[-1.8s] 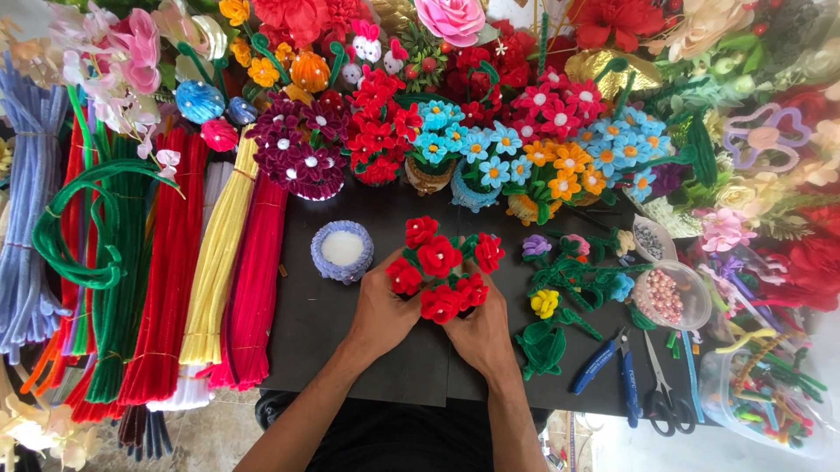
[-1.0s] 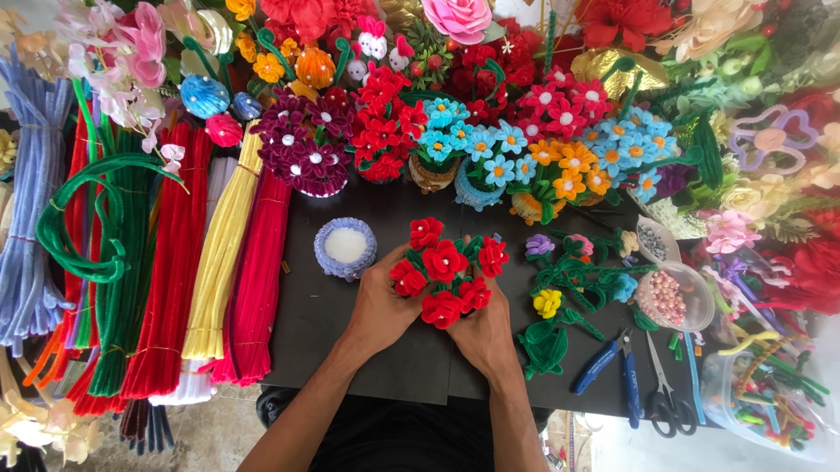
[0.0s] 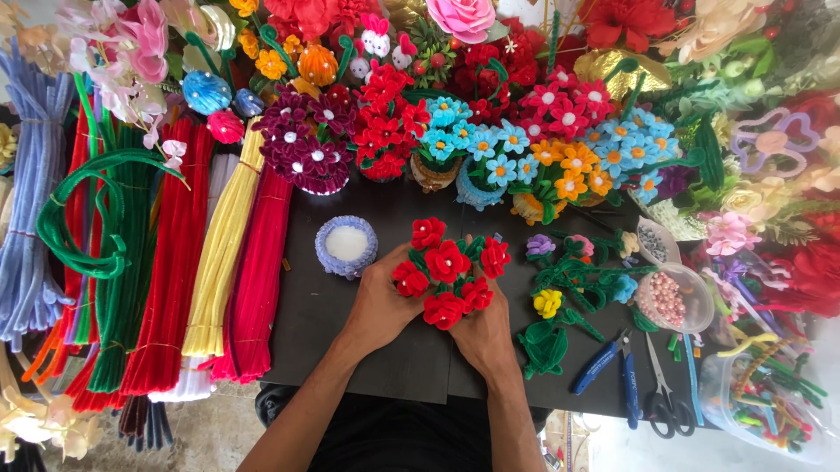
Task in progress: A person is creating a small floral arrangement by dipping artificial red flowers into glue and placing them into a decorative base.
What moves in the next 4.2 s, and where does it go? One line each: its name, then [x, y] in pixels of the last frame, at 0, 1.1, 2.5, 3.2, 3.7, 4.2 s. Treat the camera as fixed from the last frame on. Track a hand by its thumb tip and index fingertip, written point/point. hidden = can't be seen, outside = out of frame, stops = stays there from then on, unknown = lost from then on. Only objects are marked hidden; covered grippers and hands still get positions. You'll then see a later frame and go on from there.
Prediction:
small pot of red pipe-cleaner flowers: [448, 274] [463, 224] [445, 231] [428, 230] stops
left hand: [439, 288]/[442, 255] [451, 272]/[458, 238] [454, 282]/[435, 210] [443, 287]/[429, 246] [416, 333]/[388, 282] [424, 340]/[424, 315]
right hand: [438, 292]/[464, 241] [437, 265]/[484, 230] [432, 278]/[488, 228] [416, 273]/[461, 238] [420, 286]/[472, 243] [425, 291]/[469, 252]

